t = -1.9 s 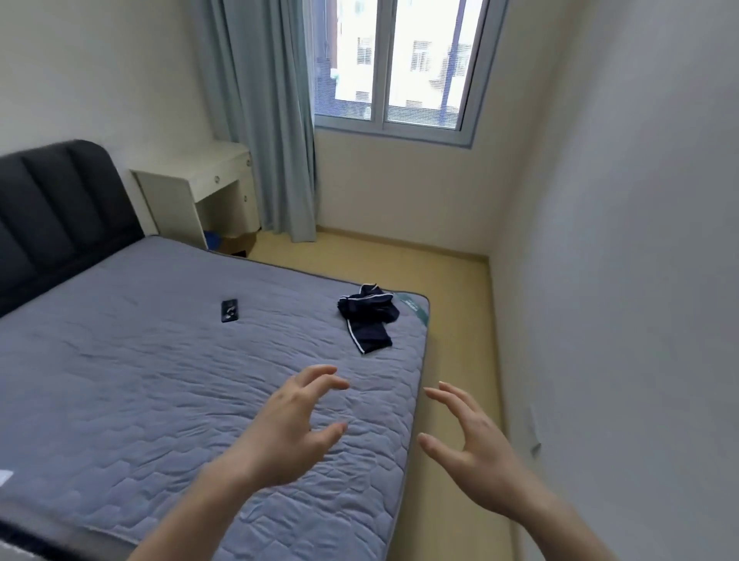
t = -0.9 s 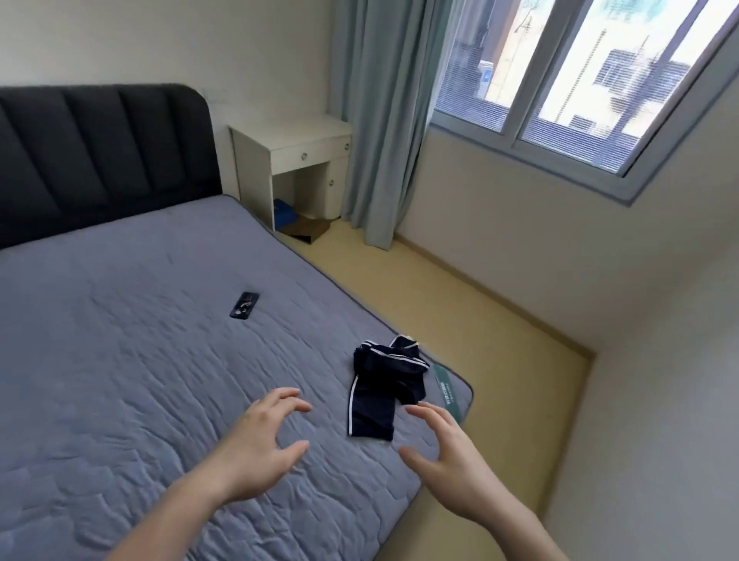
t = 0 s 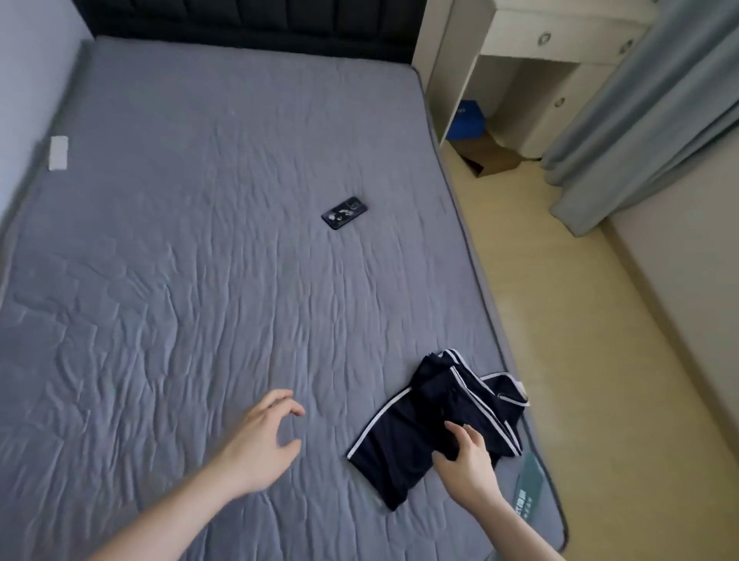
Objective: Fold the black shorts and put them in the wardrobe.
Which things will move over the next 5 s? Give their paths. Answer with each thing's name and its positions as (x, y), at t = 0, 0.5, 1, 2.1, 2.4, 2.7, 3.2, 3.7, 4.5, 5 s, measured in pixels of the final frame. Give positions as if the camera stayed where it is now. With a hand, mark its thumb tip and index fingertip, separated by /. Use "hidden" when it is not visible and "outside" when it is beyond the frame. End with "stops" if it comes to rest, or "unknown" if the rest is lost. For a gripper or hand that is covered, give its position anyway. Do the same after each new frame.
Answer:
dark navy pants with white stripes: (439, 419) (436, 420) (415, 418) hidden hidden hidden hidden hidden hidden (55, 450)
left hand: (299, 440)/(303, 416) (324, 450)/(326, 435) (305, 466)/(311, 444) unknown
right hand: (437, 454)/(448, 423) (432, 435)/(428, 417) (408, 436)/(400, 428) unknown

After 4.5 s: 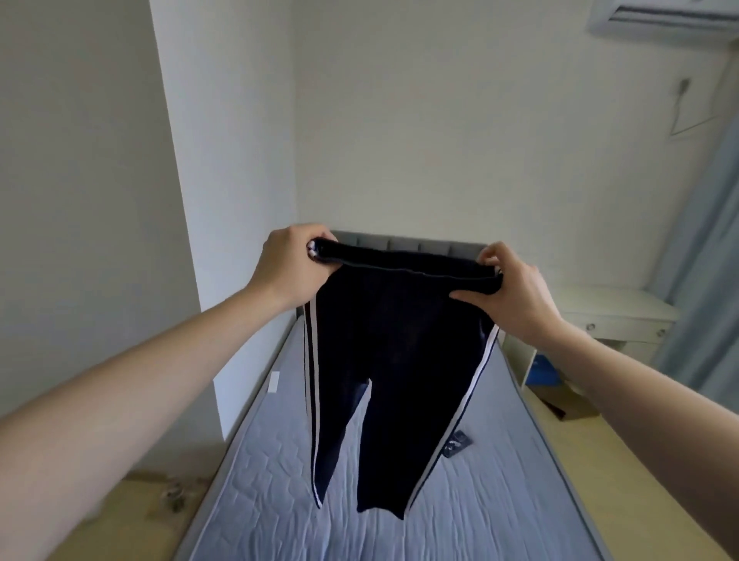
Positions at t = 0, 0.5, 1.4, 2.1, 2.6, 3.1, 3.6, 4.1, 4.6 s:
dark navy pants with white stripes: (393, 353) outside outside outside outside outside outside outside outside
left hand: (337, 258)/(336, 255) outside outside outside outside/(346, 544) (353, 542)/(340, 518) (412, 523)/(418, 499) (425, 538)/(424, 516) outside/(408, 555)
right hand: (451, 293)/(482, 265) outside outside outside outside outside outside outside outside

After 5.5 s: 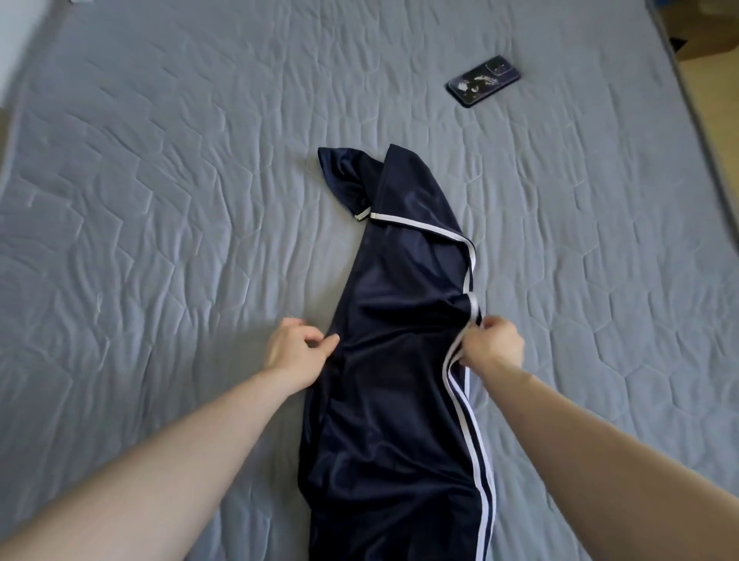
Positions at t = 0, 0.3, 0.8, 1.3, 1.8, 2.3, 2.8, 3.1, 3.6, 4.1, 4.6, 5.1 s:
dark navy pants with white stripes: (393, 376) (399, 355) (395, 331) (375, 297) (401, 304) (416, 310) (412, 337) (411, 373) (412, 403) (408, 419) (423, 361) (417, 336)
left hand: (335, 335)/(323, 353) (326, 306)/(269, 261) (331, 314)/(275, 251) (327, 310)/(274, 247) (330, 311)/(273, 243) (332, 310)/(275, 245) (327, 307)/(274, 253) (305, 385)/(265, 350) outside outside (368, 366)/(353, 356) (370, 426)/(349, 422)
right hand: (470, 331)/(468, 336) (474, 290)/(499, 265) (413, 200)/(419, 204) (334, 142)/(328, 140) (433, 150)/(423, 156) (449, 174)/(452, 194) (459, 291)/(458, 313) (450, 448)/(457, 460) outside outside (489, 396)/(498, 392) (447, 446)/(466, 448)

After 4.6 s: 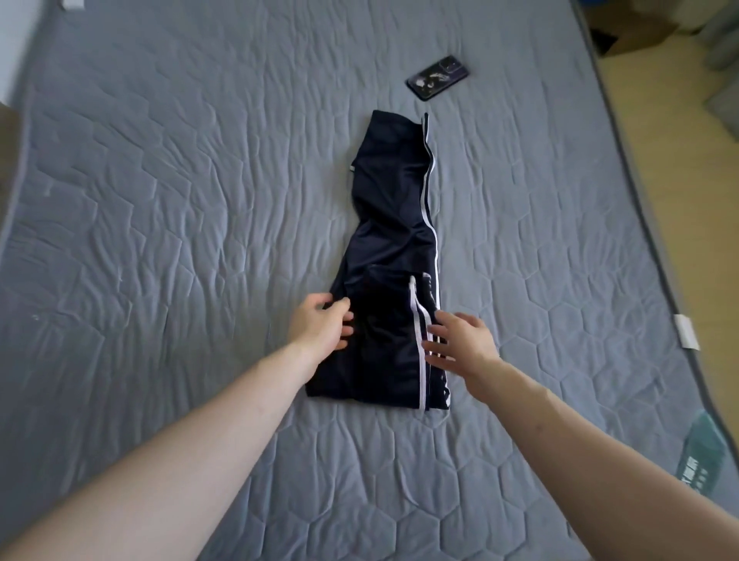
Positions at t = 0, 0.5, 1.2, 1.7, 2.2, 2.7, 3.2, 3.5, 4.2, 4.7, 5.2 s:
dark navy pants with white stripes: (387, 295) (385, 286) (382, 457) (386, 313) (383, 298) (394, 322) (414, 350) (413, 369) (124, 525) hidden hidden
left hand: (345, 299)/(334, 296) (351, 354)/(334, 355) outside/(302, 542) (330, 236)/(335, 253) (381, 221)/(355, 190) (396, 268)/(367, 237) (392, 318)/(378, 299) (371, 345)/(359, 338) outside unknown
right hand: (434, 316)/(444, 317) (410, 366)/(427, 370) outside (455, 241)/(450, 257) (409, 360)/(452, 362) (435, 387)/(435, 382) (466, 379)/(490, 374) (491, 395)/(494, 387) (416, 436)/(411, 387) unknown

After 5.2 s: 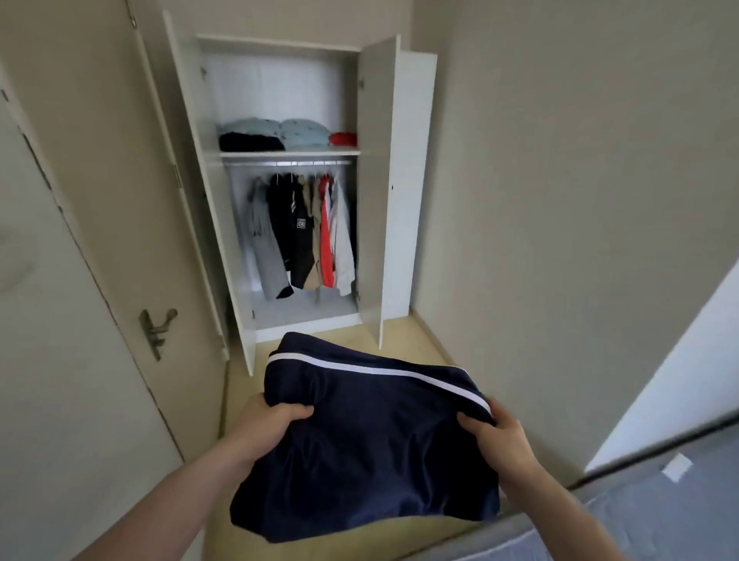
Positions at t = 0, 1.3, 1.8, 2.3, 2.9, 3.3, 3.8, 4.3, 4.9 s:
dark navy pants with white stripes: (369, 440) (283, 184) (285, 160) (296, 150) (299, 137) (306, 131) (306, 141) stops
left hand: (314, 415)/(308, 402) (250, 167)/(244, 168) (259, 143)/(257, 143) (273, 137)/(269, 138) (279, 125)/(276, 129) (288, 120)/(285, 124) (297, 133)/(288, 127) (298, 139)/(294, 138) (292, 144)/(281, 135)
right hand: (459, 421)/(456, 403) (326, 168)/(327, 160) (324, 145)/(323, 138) (326, 139)/(324, 133) (325, 128)/(324, 124) (329, 122)/(328, 118) (319, 138)/(324, 135) (318, 141)/(319, 141) (315, 146)/(324, 140)

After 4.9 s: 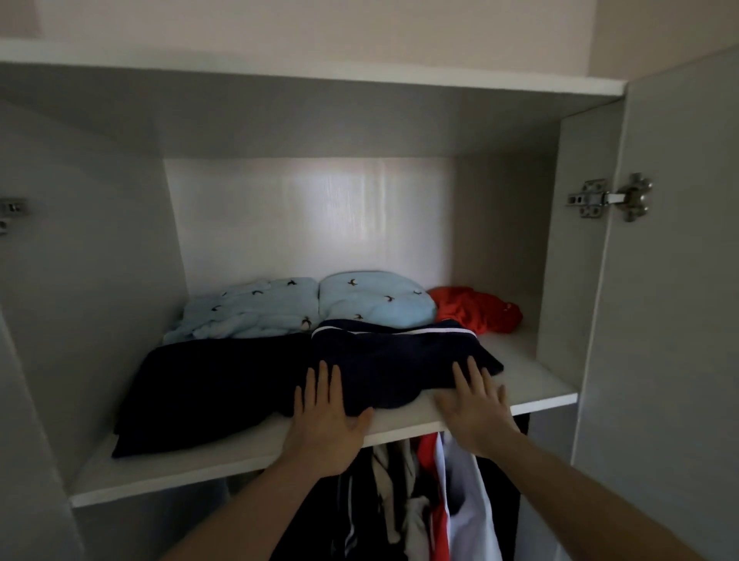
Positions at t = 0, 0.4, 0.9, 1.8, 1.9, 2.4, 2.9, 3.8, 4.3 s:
white wardrobe door with black knob: (29, 474) (29, 474) (29, 474) outside outside (169, 556) (201, 489) (188, 405) (188, 405)
white wardrobe door with black knob: (667, 324) (667, 324) (667, 324) (667, 324) (667, 324) (667, 324) outside (527, 368) (498, 343)
left hand: (366, 402)/(329, 361) (347, 480)/(316, 428) outside unknown
right hand: (439, 390)/(458, 360) (416, 470)/(440, 420) outside/(410, 551) outside outside outside outside (460, 498)/(457, 393) (403, 449)/(399, 356)

